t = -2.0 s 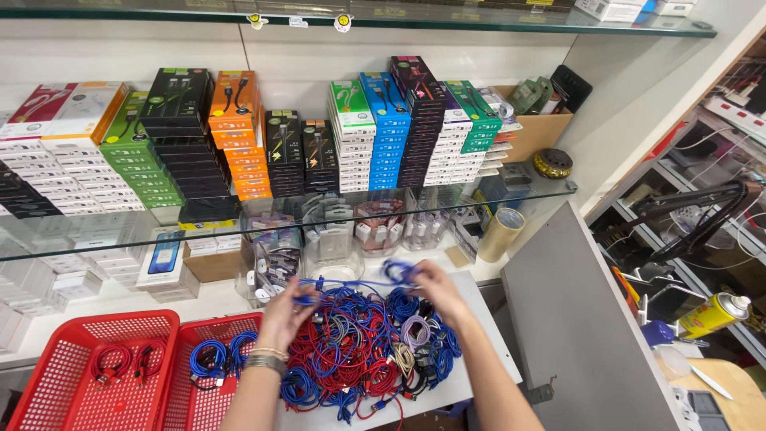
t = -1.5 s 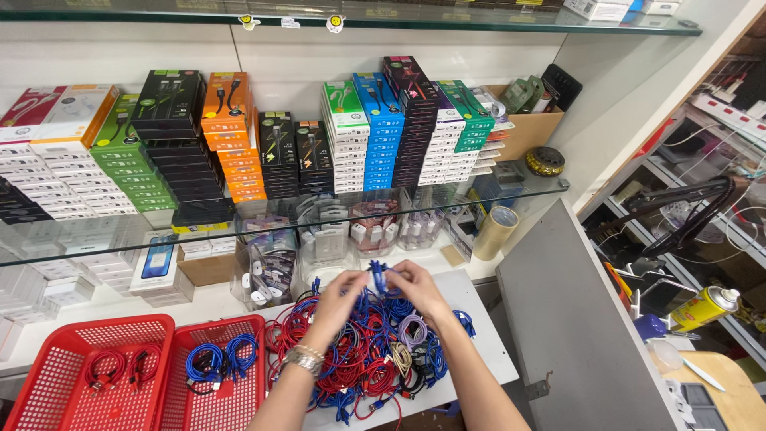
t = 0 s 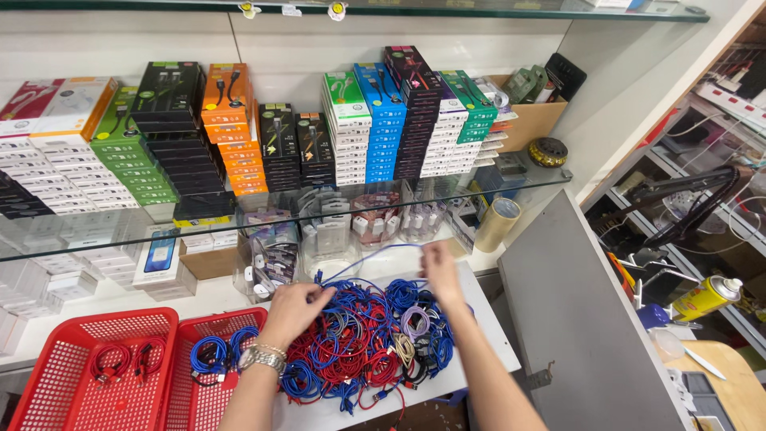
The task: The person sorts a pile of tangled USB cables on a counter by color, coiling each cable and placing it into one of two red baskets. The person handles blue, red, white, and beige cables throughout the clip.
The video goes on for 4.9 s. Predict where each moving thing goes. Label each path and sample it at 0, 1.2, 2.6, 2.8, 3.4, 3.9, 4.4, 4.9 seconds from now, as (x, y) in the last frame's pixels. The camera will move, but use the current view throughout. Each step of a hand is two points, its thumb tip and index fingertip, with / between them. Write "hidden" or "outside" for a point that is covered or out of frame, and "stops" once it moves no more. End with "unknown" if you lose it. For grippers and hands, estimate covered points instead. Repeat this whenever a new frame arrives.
blue USB cable: (373, 253) hidden hidden hidden (454, 320) (447, 301) (395, 256) (355, 266)
pale lavender USB cable: (415, 321) (387, 274) (419, 288) (383, 282) (413, 310) (419, 308) (372, 319) (372, 319)
left hand: (333, 291)/(318, 300) (363, 293)/(355, 290) (331, 295)/(335, 300) (364, 273)/(370, 273) (397, 323)/(386, 324) (402, 291)/(396, 304) (399, 290)/(404, 305) (299, 240)/(316, 242)
right hand: (425, 248)/(423, 251) (401, 256)/(408, 261) (473, 255)/(467, 258) (400, 288)/(405, 278) (458, 315)/(455, 315) (445, 289)/(451, 296) (418, 223)/(410, 222) (391, 295)/(387, 303)

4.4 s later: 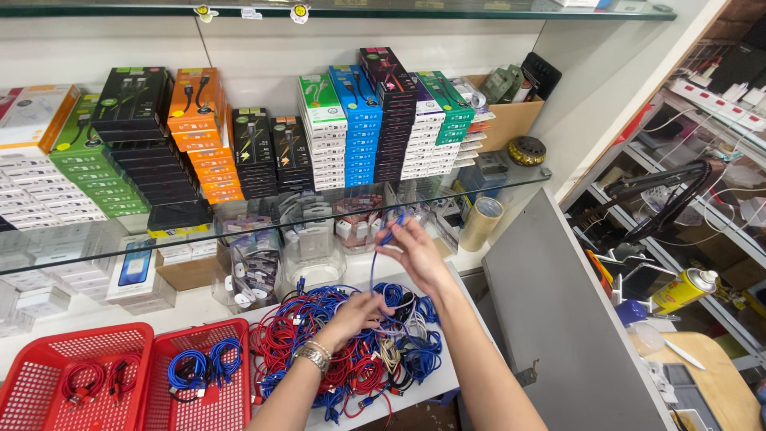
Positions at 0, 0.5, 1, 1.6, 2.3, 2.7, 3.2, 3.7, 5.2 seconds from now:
blue USB cable: (375, 261) (335, 272) (358, 274) (301, 311) (235, 349) (226, 328) (264, 305) (278, 283) (190, 297)
left hand: (381, 295)/(386, 310) (276, 248)/(294, 250) (327, 305)/(324, 319) (259, 317)/(271, 328) (211, 331)/(236, 331) (177, 328)/(212, 324) (265, 282)/(285, 285) (185, 291)/(207, 298) (117, 322)/(153, 319)
right hand: (396, 227)/(389, 226) (373, 300)/(369, 308) (406, 212)/(398, 208) (343, 285)/(348, 267) (297, 283)/(299, 282) (277, 318)/(271, 326) (286, 300)/(283, 295) (385, 246)/(388, 251) (259, 311)/(257, 312)

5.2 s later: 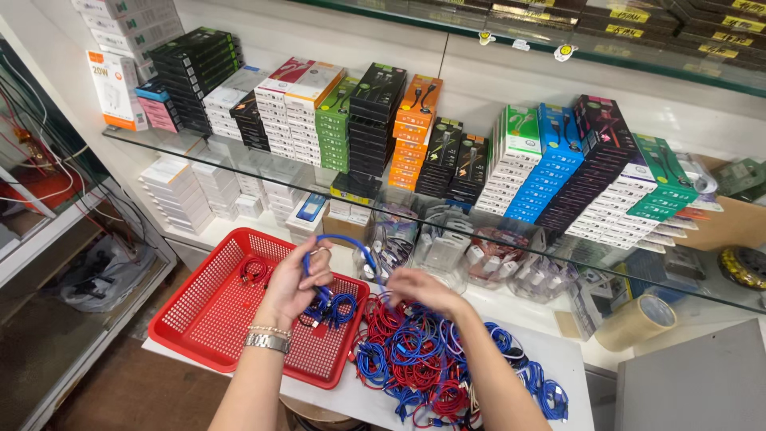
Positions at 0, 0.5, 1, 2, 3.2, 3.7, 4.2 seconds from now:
blue USB cable: (353, 243) (352, 226) (393, 271) (411, 277) (359, 250) (379, 268) (374, 300)
left hand: (312, 235)/(331, 245) (310, 222)/(328, 225) (373, 275)/(377, 288) (392, 282)/(413, 298) (375, 257)/(376, 258) (365, 256)/(377, 261) (380, 284)/(380, 308)
right hand: (389, 281)/(386, 281) (414, 272)/(411, 270) (428, 268)/(419, 274) (445, 261)/(442, 266) (398, 300)/(392, 295) (404, 283)/(401, 281) (413, 276)/(409, 276)

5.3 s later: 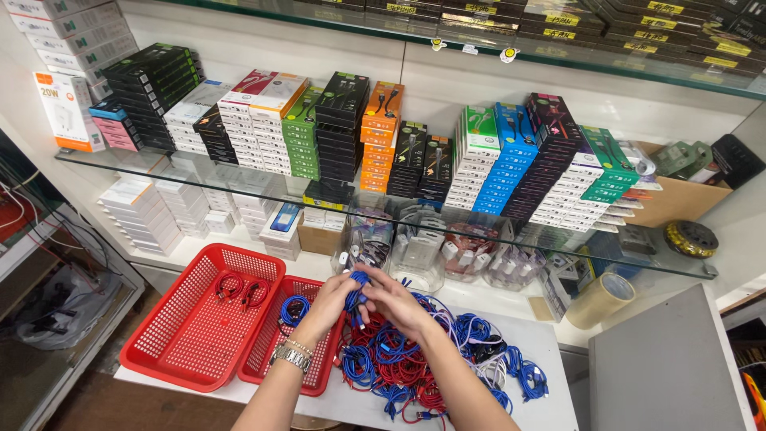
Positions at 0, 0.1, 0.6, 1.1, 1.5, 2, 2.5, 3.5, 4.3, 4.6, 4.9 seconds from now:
blue USB cable: (357, 295) (357, 298) (338, 286) (321, 301) (318, 302) (321, 296) (337, 314) stops
pale lavender USB cable: (445, 321) (445, 321) (445, 321) (445, 321) (445, 321) (445, 321) (445, 321) (486, 305) (447, 312) (455, 280) (463, 263)
left hand: (355, 281)/(368, 287) (358, 283)/(369, 286) (336, 282)/(330, 276) (308, 308)/(310, 302) (311, 315)/(311, 313) (326, 298)/(319, 288) (421, 300)/(422, 293) (459, 275)/(467, 277) (402, 319)/(396, 332) (393, 285)/(387, 295) (375, 271)/(369, 277)
right hand: (365, 290)/(360, 268) (367, 290)/(360, 277) (351, 290)/(353, 282) (332, 300)/(335, 292) (333, 300)/(333, 294) (335, 293)/(339, 286) (480, 328)/(493, 319) (533, 290)/(520, 285) (511, 270)/(515, 279) (518, 274)/(538, 270) (525, 281)/(523, 289)

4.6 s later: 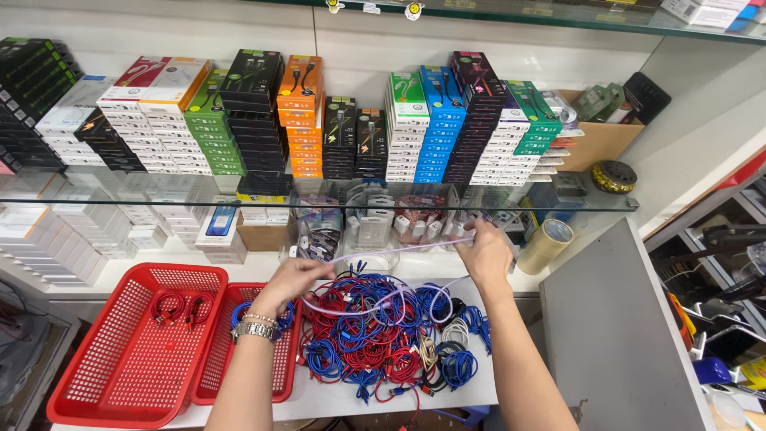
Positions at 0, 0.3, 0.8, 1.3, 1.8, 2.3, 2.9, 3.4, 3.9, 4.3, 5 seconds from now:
pale lavender USB cable: (393, 254) (400, 235) (398, 290) (396, 271) (394, 232) (380, 279) (378, 219) (356, 239) (348, 284) (329, 276) (359, 291)
left hand: (333, 271)/(331, 282) (312, 261)/(308, 268) (386, 266)/(397, 274) (334, 251)/(345, 264) (345, 256)/(356, 264) (341, 257)/(350, 267) (322, 260)/(325, 279) (263, 243)/(281, 239) (310, 261)/(322, 276) (293, 238)/(321, 237) (338, 261)/(350, 273)
right hand: (452, 235)/(469, 228) (463, 240)/(463, 248) (428, 212)/(414, 221) (519, 218)/(493, 220) (416, 249)/(425, 283) (419, 232)/(429, 246) (411, 204)/(402, 205) (404, 235)/(411, 236) (356, 259)/(356, 261) (339, 278)/(331, 286) (363, 262)/(361, 265)

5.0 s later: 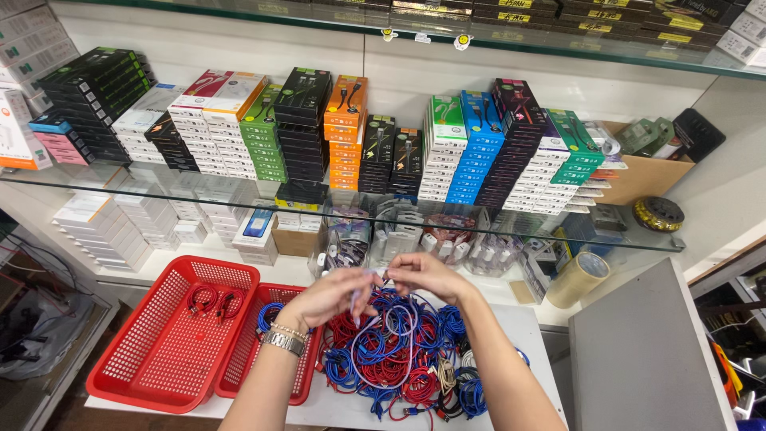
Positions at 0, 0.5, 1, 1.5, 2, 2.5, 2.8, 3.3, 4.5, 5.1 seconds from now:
pale lavender USB cable: (385, 305) (385, 246) (395, 281) (375, 299) (403, 288) (363, 311) (376, 309) (340, 267) (392, 270) (355, 290)
left hand: (368, 273)/(379, 287) (356, 267)/(369, 267) (401, 310)/(396, 315) (344, 254)/(357, 264) (326, 259)/(342, 272) (364, 295)/(362, 316) (366, 298)/(363, 322) (297, 236)/(307, 252) (375, 282)/(385, 300) (340, 242)/(355, 237)
right hand: (391, 277)/(389, 280) (415, 248)/(403, 250) (422, 241)/(414, 246) (393, 309)/(383, 313) (453, 291)/(451, 301) (399, 297)/(390, 283) (392, 283)/(389, 289) (405, 326)/(410, 337) (415, 247)/(408, 253) (362, 323)/(351, 330)

